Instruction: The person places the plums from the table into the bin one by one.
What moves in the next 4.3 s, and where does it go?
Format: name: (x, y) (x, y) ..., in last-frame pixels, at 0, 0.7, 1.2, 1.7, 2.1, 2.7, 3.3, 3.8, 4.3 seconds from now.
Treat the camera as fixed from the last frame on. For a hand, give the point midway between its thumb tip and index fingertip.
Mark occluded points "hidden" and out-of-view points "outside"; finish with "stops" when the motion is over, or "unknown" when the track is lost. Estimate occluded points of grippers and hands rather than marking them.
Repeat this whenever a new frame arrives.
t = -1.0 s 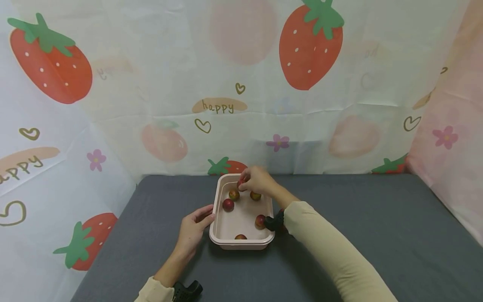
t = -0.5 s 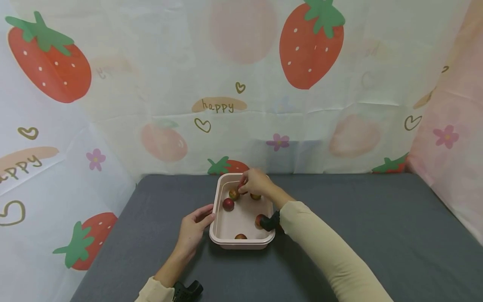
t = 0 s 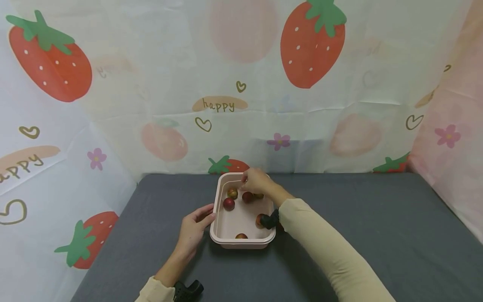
right hand: (239, 185) (251, 177) (272, 185) (283, 192) (288, 203) (288, 216) (289, 219) stops

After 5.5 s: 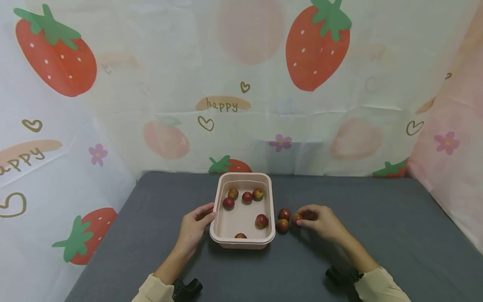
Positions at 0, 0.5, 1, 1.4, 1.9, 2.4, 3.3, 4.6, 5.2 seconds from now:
red and yellow plum: (297, 219) (292, 199) (276, 189) (267, 185) (255, 192) (251, 196) (250, 200) (260, 208) (260, 208)
right hand: (290, 213) (286, 195) (270, 186) (260, 184) (250, 190) (247, 193) (245, 198) (271, 196) (278, 206)

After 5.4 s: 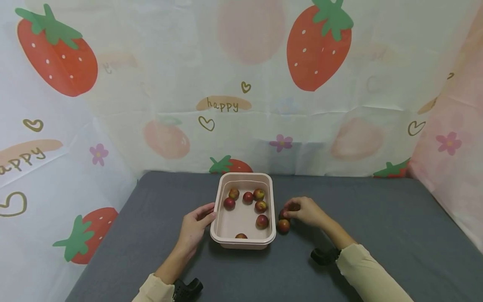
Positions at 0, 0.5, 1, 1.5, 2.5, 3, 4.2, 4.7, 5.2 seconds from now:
dark red plum: (285, 214) (284, 215) (283, 215) (284, 215) (292, 203) (293, 198) (281, 190) (269, 190) (257, 194)
right hand: (278, 207) (278, 208) (277, 208) (278, 208) (286, 198) (287, 193) (274, 186) (264, 186) (252, 191)

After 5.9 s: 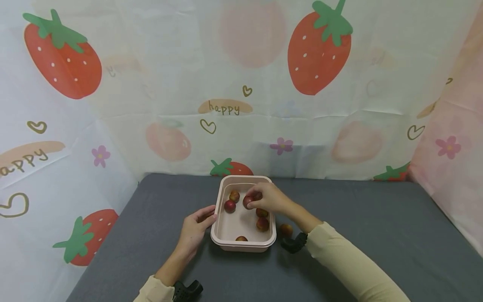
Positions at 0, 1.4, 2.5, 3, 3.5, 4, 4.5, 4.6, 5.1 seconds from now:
right hand: (243, 199) (243, 202) (253, 193) (277, 203) (283, 215) (281, 221) (278, 223) stops

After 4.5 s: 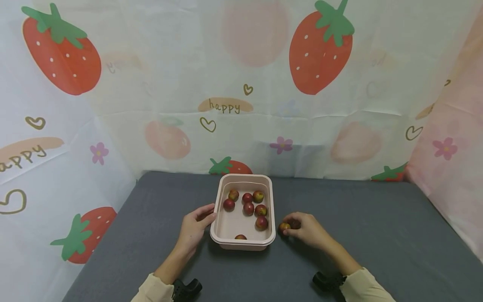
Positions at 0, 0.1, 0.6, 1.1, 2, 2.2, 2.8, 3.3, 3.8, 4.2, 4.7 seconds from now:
red and orange plum: (285, 227) (285, 228) (285, 227) (286, 226) (293, 210) (291, 207) (286, 201) (278, 198) (270, 198) (262, 200) (255, 204)
right hand: (277, 222) (277, 222) (277, 222) (279, 221) (286, 205) (285, 203) (279, 198) (272, 195) (263, 195) (256, 197) (249, 200)

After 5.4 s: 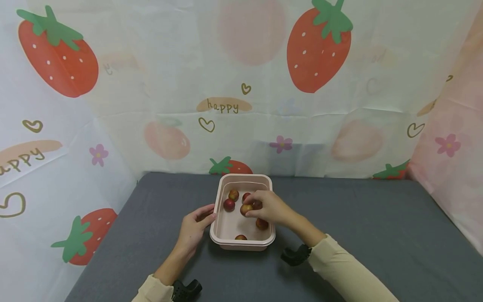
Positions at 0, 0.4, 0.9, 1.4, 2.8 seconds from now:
red and orange plum: (246, 210) (243, 214) (244, 215) (245, 216) (225, 232)
right hand: (241, 207) (238, 210) (239, 212) (240, 212) (271, 198)

